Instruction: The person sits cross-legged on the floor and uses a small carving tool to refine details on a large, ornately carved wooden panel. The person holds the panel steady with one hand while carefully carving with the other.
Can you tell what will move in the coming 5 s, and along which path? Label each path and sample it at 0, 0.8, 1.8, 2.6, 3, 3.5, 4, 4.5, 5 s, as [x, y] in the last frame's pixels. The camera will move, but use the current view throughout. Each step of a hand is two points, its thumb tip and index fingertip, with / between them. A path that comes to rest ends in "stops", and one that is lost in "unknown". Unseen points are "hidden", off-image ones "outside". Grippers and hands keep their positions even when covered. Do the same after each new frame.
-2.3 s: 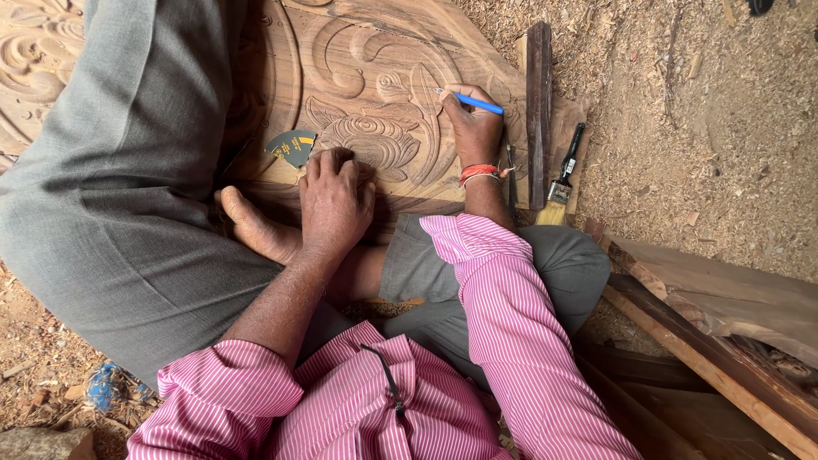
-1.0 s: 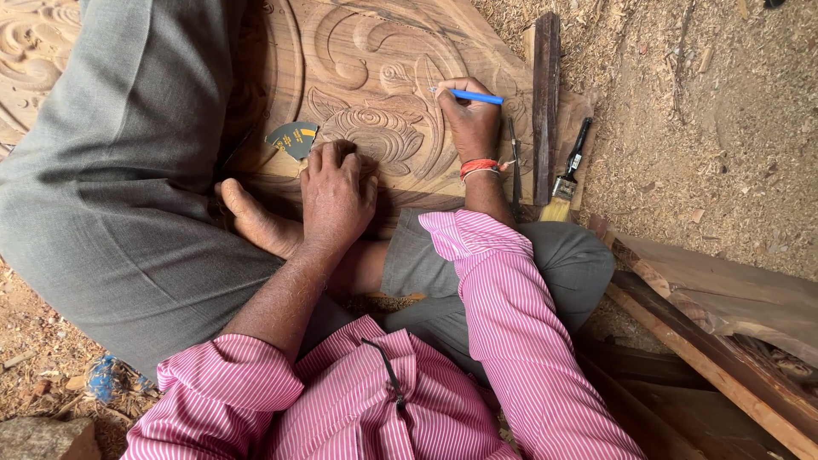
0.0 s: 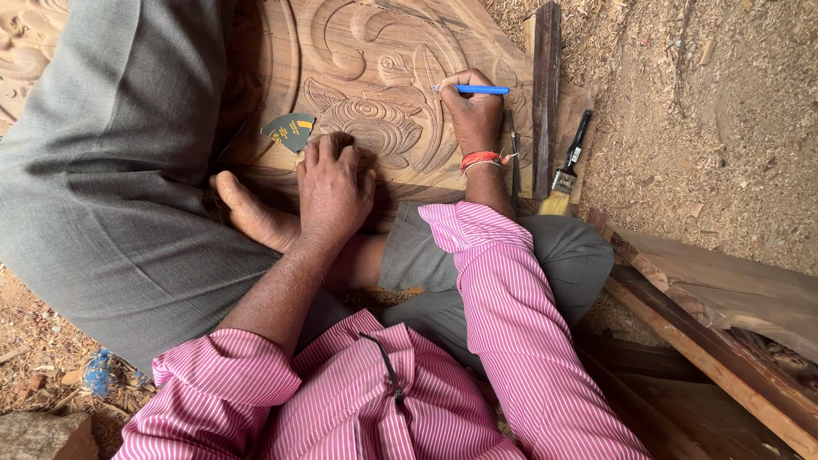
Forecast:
blue pen: [473, 89] [468, 85] [472, 80] [470, 66] stops
right hand: [443, 85]/[444, 82] [440, 80]/[441, 75] [443, 70]/[446, 62] [445, 59]/[445, 50] [443, 58]/[444, 48] [443, 59]/[442, 49] [441, 60]/[442, 51] [440, 62]/[439, 58] [440, 66]/[438, 63]

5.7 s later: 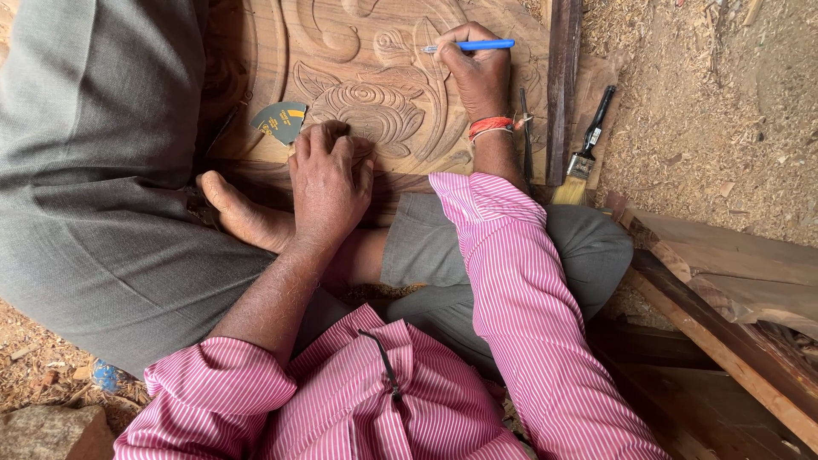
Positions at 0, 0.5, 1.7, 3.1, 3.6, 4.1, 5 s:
right hand: [444, 44]/[440, 42] [443, 47]/[441, 46] [455, 56]/[456, 64] [447, 50]/[444, 51] [443, 46]/[444, 50] [447, 50]/[445, 50] [444, 38]/[448, 36]

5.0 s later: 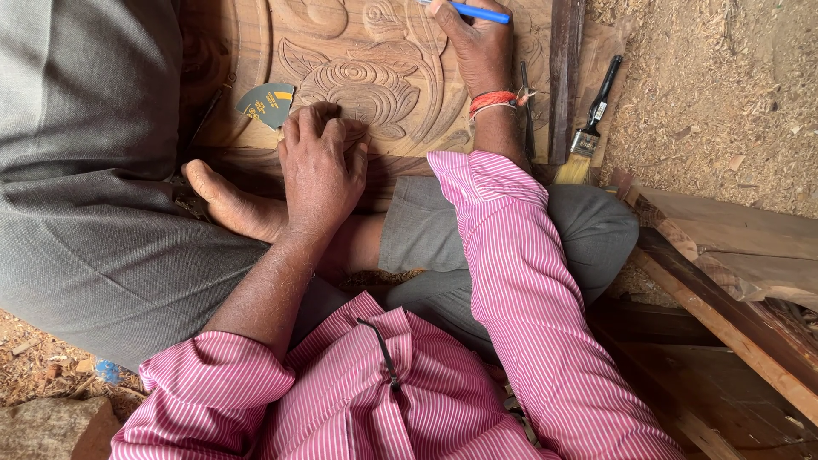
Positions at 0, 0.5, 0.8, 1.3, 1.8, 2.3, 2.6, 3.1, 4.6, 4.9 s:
blue pen: [469, 10] [484, 10] [476, 9] [474, 10] [476, 10] [479, 11] [480, 12] [484, 16] [491, 27] [493, 29]
right hand: [434, 7]/[439, 5] outside [445, 2]/[449, 4] [443, 3]/[447, 4] [444, 2]/[448, 6] [445, 1]/[450, 6] [445, 2]/[450, 9] [454, 8]/[455, 12] [463, 16]/[463, 24] [464, 17]/[465, 26]

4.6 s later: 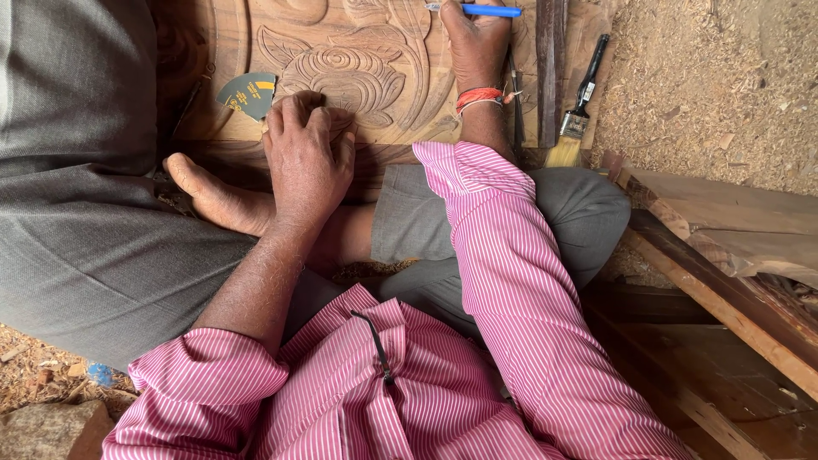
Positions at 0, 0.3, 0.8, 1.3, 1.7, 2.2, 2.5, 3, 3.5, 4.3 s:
blue pen: [477, 9] [479, 12] [481, 18] [481, 23] [476, 24] [479, 22] [481, 20] [485, 17] [486, 12] [502, 1]
right hand: outside/[448, 6] outside/[450, 9] [452, 9]/[454, 11] [451, 16]/[450, 20] [447, 21]/[445, 26] [450, 17]/[448, 25] [452, 16]/[453, 24] [456, 10]/[457, 19] [456, 2]/[458, 13] outside

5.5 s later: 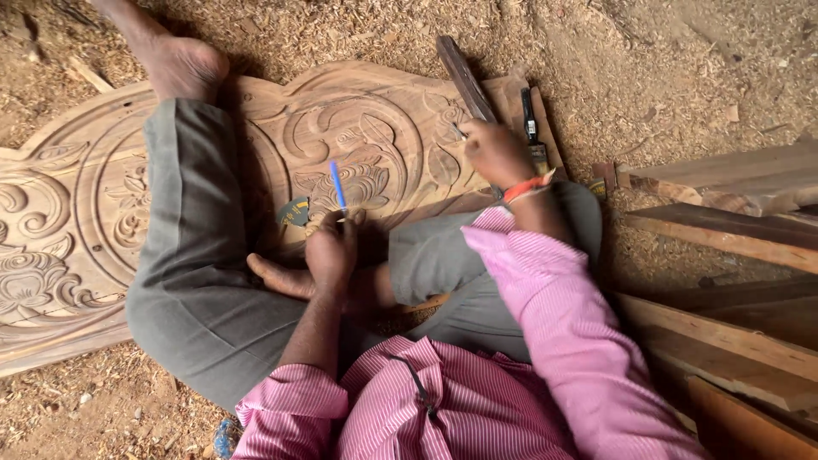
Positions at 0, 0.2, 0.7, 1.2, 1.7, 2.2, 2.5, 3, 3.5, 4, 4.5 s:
dark wooden mallet stick: [473, 96] [473, 96] [473, 96] [473, 96] [473, 96] [473, 96] [473, 96] [480, 98] [475, 92] [470, 86] [412, 73]
thin metal carving chisel: [470, 147] [470, 149] [467, 143] [455, 142] [421, 184] [385, 227] [388, 224] [393, 224] [399, 226] [348, 141] [393, 112]
flat dark metal chisel: hidden hidden hidden [449, 188] [467, 156] stops
left hand: [354, 216]/[343, 214] [344, 216]/[330, 211] [353, 219]/[328, 200] [368, 233]/[361, 218] [383, 228]/[380, 211] [366, 217]/[379, 222] [381, 215]/[378, 216] [391, 217]/[387, 216] [399, 220]/[394, 219] [360, 144]/[350, 132] [364, 102]/[365, 106]
right hand: [470, 144]/[463, 128] [475, 157]/[473, 143] [474, 153]/[470, 144] [450, 152]/[450, 142] [417, 190]/[406, 179] [404, 214]/[403, 203] [500, 117]/[519, 101] [498, 133]/[512, 111] [495, 132]/[513, 107] [495, 119]/[508, 107] [462, 84]/[472, 74]

